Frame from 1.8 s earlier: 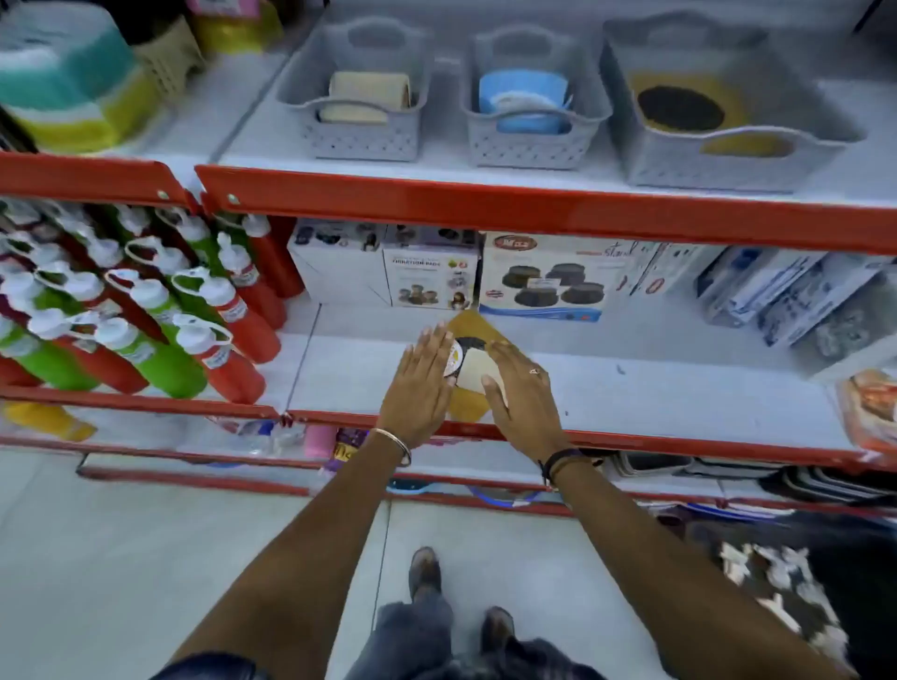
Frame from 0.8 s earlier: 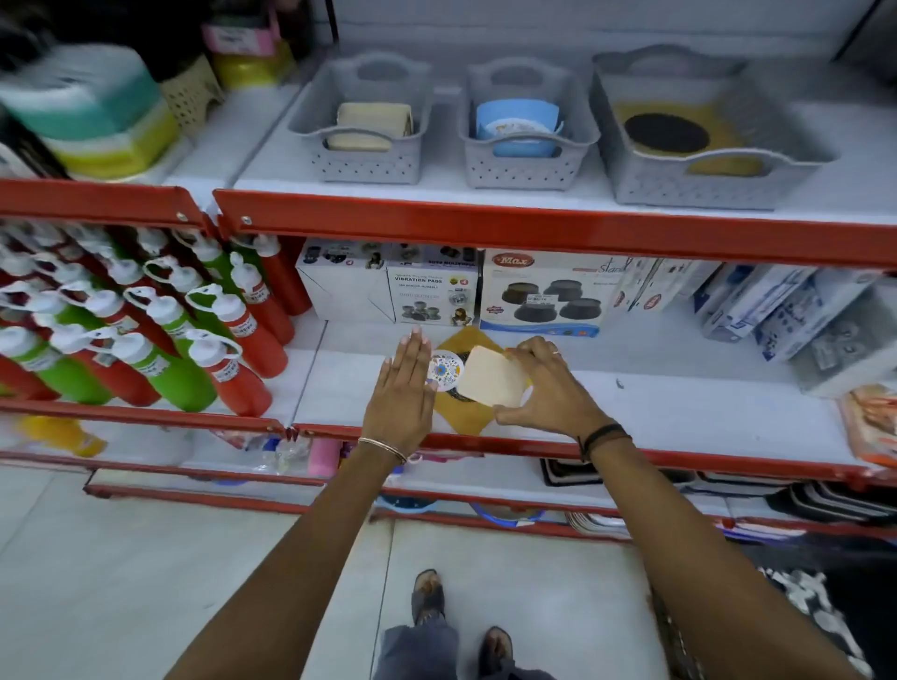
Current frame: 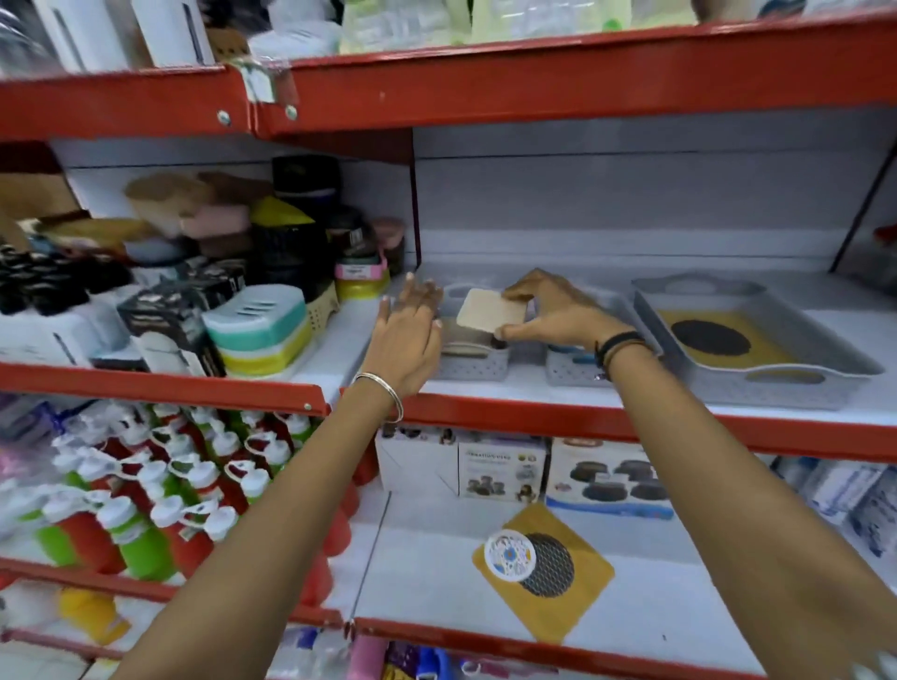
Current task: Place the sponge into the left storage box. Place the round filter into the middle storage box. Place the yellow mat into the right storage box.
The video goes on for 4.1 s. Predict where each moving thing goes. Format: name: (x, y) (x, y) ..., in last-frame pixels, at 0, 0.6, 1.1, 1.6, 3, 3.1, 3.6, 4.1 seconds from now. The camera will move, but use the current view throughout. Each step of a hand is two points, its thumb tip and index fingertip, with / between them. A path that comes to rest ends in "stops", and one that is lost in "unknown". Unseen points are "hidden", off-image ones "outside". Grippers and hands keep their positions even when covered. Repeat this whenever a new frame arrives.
beige square sponge: (491, 311) (464, 334) stops
round white filter: (510, 555) (510, 555) (510, 555) (509, 557) (609, 320) (599, 322) (588, 340) (588, 340)
left hand: (434, 319)/(437, 284) (435, 320)/(439, 323) (494, 511)/(498, 486) (499, 576)/(486, 539) (562, 335)/(565, 272) (564, 334)/(572, 285) (568, 332)/(582, 316) (521, 566)/(521, 542)
right hand: (499, 336)/(503, 298) (480, 320)/(478, 304) (547, 496)/(542, 475) (500, 581)/(514, 538) (609, 343)/(623, 311) (595, 342)/(611, 316) (611, 310)/(611, 309) (620, 517)/(616, 521)

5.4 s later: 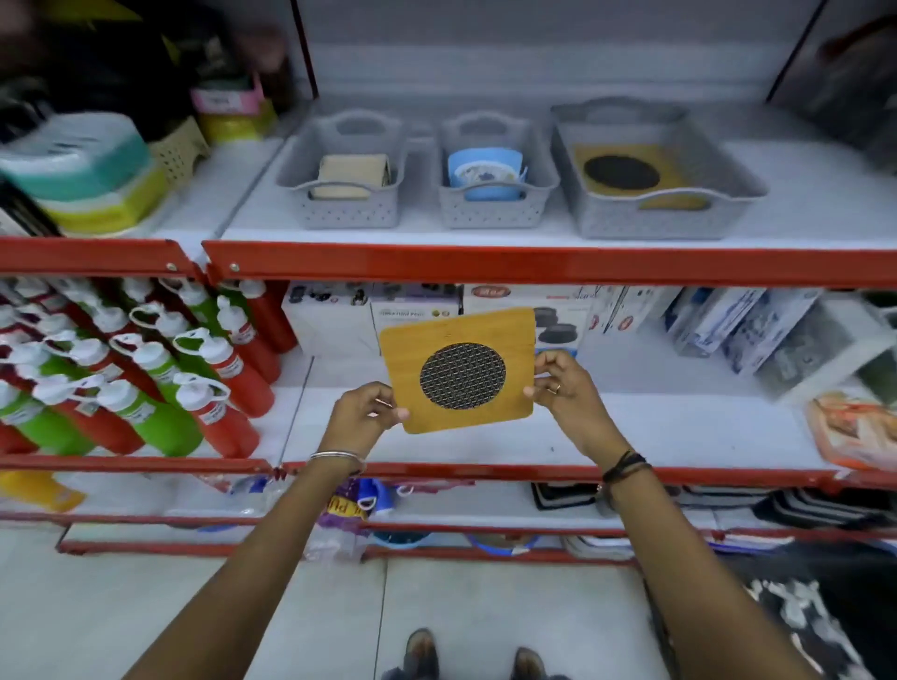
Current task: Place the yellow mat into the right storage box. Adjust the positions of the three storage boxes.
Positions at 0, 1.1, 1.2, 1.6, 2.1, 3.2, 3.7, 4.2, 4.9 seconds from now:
yellow mat with black mesh center: (462, 374) (635, 181) (632, 181) (626, 177) (620, 171) stops
small gray perforated basket: (348, 174) (348, 174) (348, 174) (348, 174) (348, 174) (351, 183) (353, 184) (347, 178) (337, 189)
small gray basket with blue strainers: (493, 175) (493, 175) (493, 175) (493, 175) (493, 175) (493, 175) (493, 175) (482, 181) (483, 191)
left hand: (402, 417)/(394, 412) (629, 189)/(617, 191) (622, 199)/(604, 210) (605, 191)/(593, 187) (555, 118)/(560, 104) (333, 201)/(341, 162) (324, 158)/(328, 126) (320, 135)/(337, 121) (323, 208)/(333, 225)
right hand: (525, 393)/(534, 373) (675, 174)/(668, 161) (662, 204)/(647, 192) (648, 198)/(625, 183) (619, 126)/(612, 114) (373, 170)/(372, 116) (376, 145)/(377, 117) (417, 112)/(419, 110) (447, 218)/(460, 233)

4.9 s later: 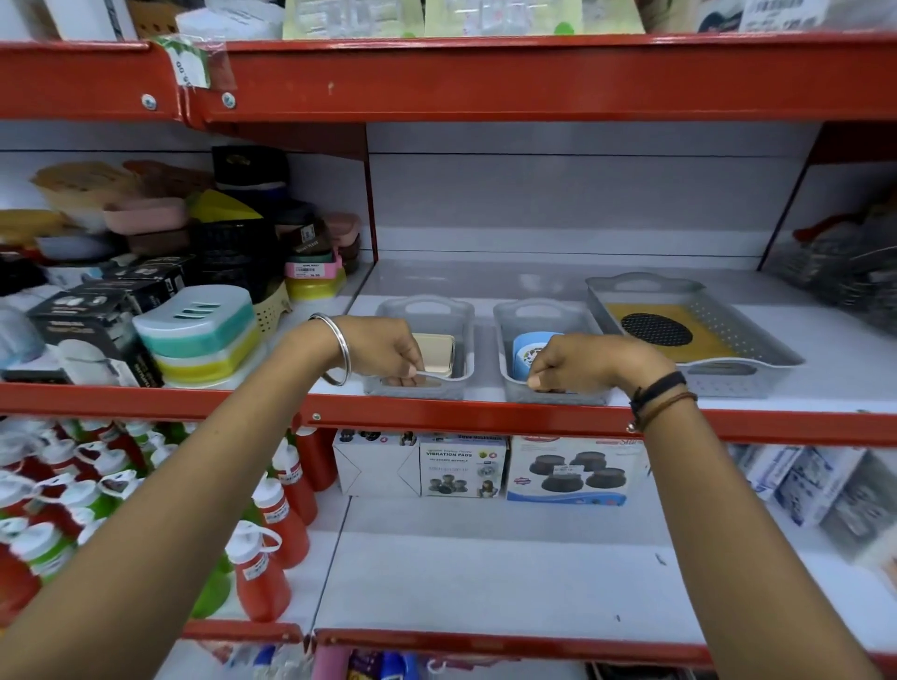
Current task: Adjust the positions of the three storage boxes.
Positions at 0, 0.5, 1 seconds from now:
left hand: (414, 370)/(417, 383) (588, 377)/(573, 390) (588, 380)/(573, 387)
right hand: (525, 380)/(532, 391) (675, 351)/(710, 387) (701, 383)/(702, 399)

